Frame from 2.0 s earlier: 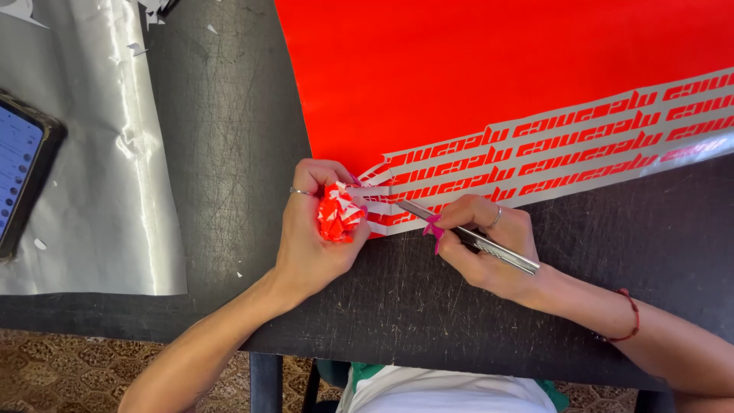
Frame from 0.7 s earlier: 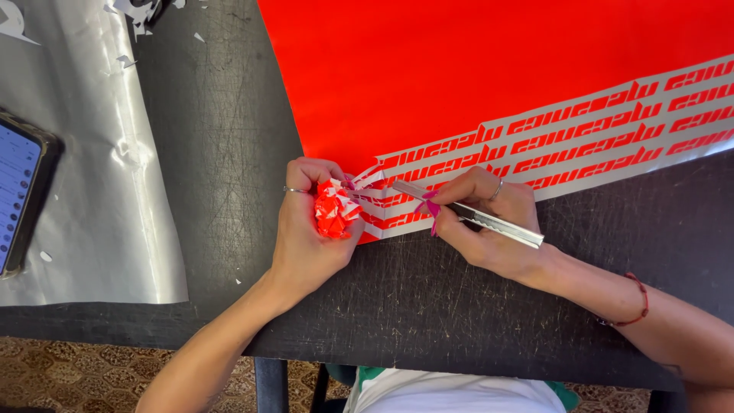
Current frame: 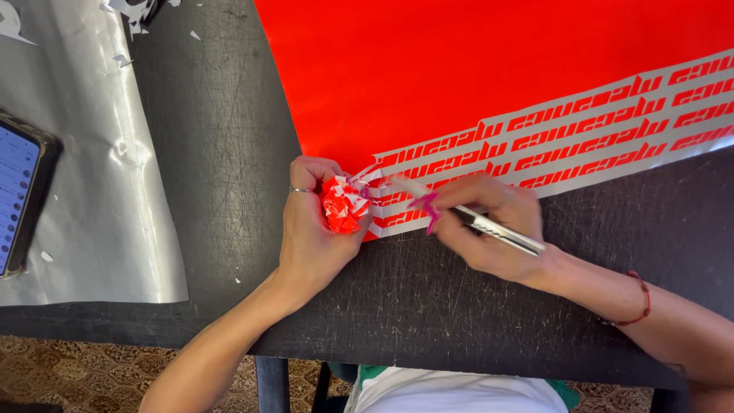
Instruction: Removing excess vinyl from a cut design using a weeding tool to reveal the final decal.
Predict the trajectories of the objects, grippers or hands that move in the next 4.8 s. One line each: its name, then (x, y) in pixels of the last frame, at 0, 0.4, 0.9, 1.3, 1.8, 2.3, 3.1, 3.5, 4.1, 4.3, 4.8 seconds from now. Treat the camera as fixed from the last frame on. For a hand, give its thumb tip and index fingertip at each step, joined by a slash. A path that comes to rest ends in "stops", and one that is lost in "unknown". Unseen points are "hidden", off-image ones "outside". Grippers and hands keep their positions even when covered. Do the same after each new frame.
silver craft knife: (470, 217) (448, 241) (446, 241) (447, 240) (447, 237) (456, 215) (452, 211) (454, 209) (448, 215) stops
crumpled wad of red and white vinyl: (344, 204) (345, 206) (345, 206) (346, 206) (341, 209) (337, 205) (331, 208) (334, 208) (336, 205) (336, 206) (319, 216)
left hand: (365, 204)/(334, 186) (366, 208)/(333, 187) (366, 208)/(335, 188) (367, 206)/(336, 188) (363, 208)/(330, 192) (360, 210)/(330, 186) (358, 211)/(325, 186) (354, 203)/(324, 190) (357, 203)/(330, 186) (357, 202)/(330, 186) (338, 218)/(312, 198)
right hand: (440, 207)/(438, 201) (424, 226)/(419, 233) (422, 224)/(420, 233) (425, 223)/(420, 232) (423, 219)/(421, 228) (430, 205)/(431, 198) (427, 201)/(430, 193) (431, 199)/(431, 194) (426, 205)/(421, 201) stops

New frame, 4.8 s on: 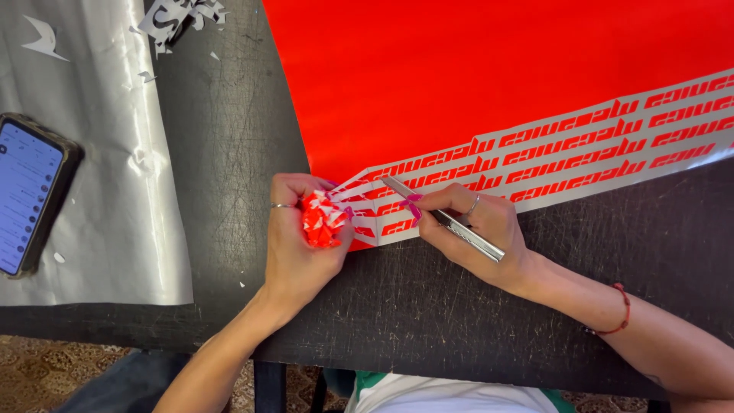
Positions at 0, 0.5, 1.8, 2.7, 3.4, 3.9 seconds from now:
silver craft knife: (443, 218) (447, 230) (459, 245) (411, 242) (426, 282) (508, 261)
crumpled wad of red and white vinyl: (323, 219) (309, 244) (239, 290) (248, 196) (267, 201) (258, 211)
left hand: (341, 221)/(317, 202) (335, 241)/(299, 233) (276, 298)/(233, 286) (245, 245)/(216, 204) (281, 272)/(283, 234) (221, 245)/(224, 231)
right hand: (420, 211)/(418, 206) (415, 246)/(407, 231) (429, 260)/(443, 251) (395, 278)/(376, 221) (417, 325)/(416, 294) (481, 295)/(488, 231)

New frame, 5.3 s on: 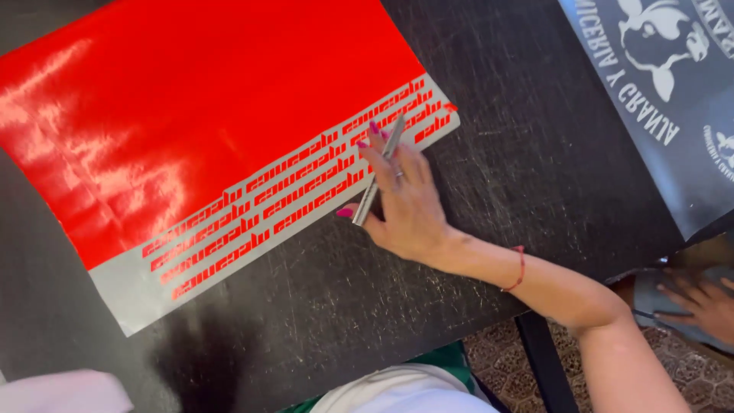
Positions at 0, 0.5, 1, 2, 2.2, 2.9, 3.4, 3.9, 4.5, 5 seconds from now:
silver craft knife: (380, 171) (600, 50) outside (474, 30) (473, 32) (472, 32) (470, 35) (477, 34) (502, 58) (479, 139)
crumpled wad of red and white vinyl: hidden (172, 380) (249, 407) stops
red vinyl sheet with cut lettering: (218, 138) (218, 138) (218, 138) (257, 137) (256, 144) stops
small red vinyl piece: (451, 108) (451, 108) (451, 108) (451, 108) (451, 108) (451, 108) (451, 108) (450, 101) (448, 125) (405, 131)
right hand: (339, 204)/(360, 146) (621, 46)/(595, 11) outside (461, 38)/(471, 24) (460, 39)/(470, 25) (458, 39)/(467, 25) (457, 42)/(467, 26) (462, 41)/(473, 30) (479, 64)/(482, 58) (458, 147)/(470, 148)

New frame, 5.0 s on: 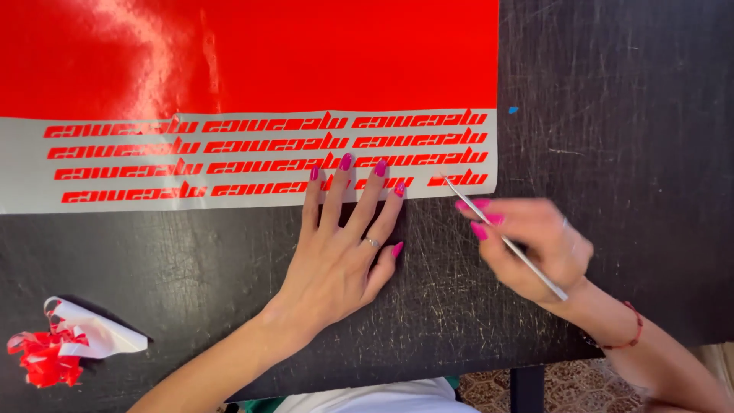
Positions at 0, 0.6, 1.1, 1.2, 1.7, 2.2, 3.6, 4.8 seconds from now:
silver craft knife: (505, 239) (455, 239) (453, 235) (453, 236) (452, 238) (454, 240) stops
small red vinyl piece: (436, 169) (425, 184) (422, 183) (421, 182) (421, 183) (422, 184) hidden (420, 183)
left hand: (397, 247)/(401, 191) (401, 235)/(404, 182) (401, 234)/(404, 182) (401, 235)/(404, 181) (401, 235)/(404, 182) (400, 235)/(403, 183) (418, 220)/(427, 170) (405, 216)/(411, 164)
right hand: (477, 230)/(488, 240) (439, 246)/(443, 239) (440, 239)/(443, 232) (441, 238)/(443, 231) (441, 240)/(440, 233) stops

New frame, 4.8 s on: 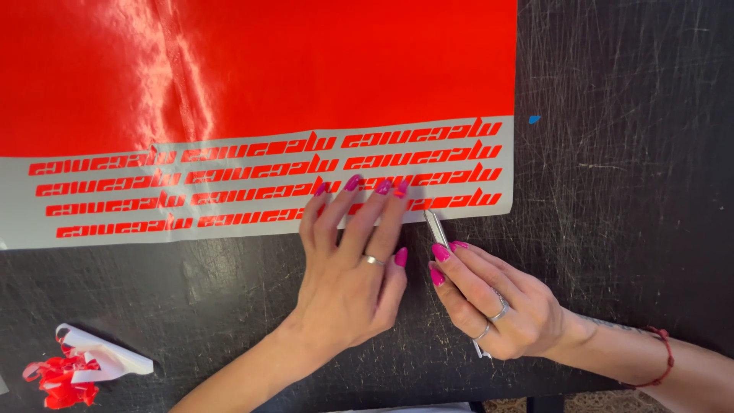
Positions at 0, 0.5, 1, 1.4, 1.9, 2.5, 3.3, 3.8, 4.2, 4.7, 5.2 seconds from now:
silver craft knife: (456, 283) (507, 260) (564, 238) (649, 157) (678, 155) (468, 142) (460, 119) (471, 118) stops
left hand: (397, 252)/(403, 197) (416, 253)/(427, 199) (358, 268)/(367, 220) (358, 351)/(370, 339) outside (393, 297)/(383, 241) (436, 270)/(410, 208) (437, 263)/(417, 205) (385, 269)/(365, 223) (386, 266)/(366, 217) (386, 265)/(366, 217)
right hand: (439, 283)/(438, 276) (481, 251)/(483, 252) (542, 207)/(533, 217) (608, 153)/(628, 141) (640, 147)/(659, 134) (439, 164)/(444, 147) (433, 139)/(432, 114) (438, 140)/(444, 114) stops

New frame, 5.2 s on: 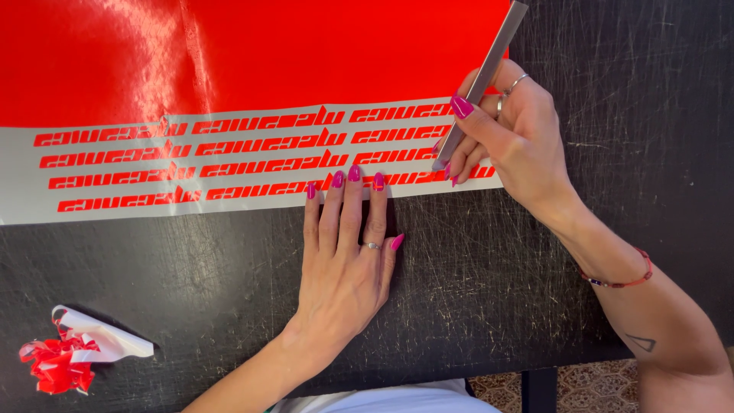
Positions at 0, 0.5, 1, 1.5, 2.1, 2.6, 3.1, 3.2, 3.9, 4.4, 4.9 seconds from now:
left hand: (397, 234)/(381, 183) (397, 235)/(382, 182) (396, 235)/(383, 182) (398, 234)/(382, 183) (395, 235)/(384, 184) (396, 233)/(384, 184) (417, 230)/(411, 177) (422, 227)/(420, 174) (406, 226)/(417, 173) (409, 235)/(427, 184) (410, 235)/(424, 185)

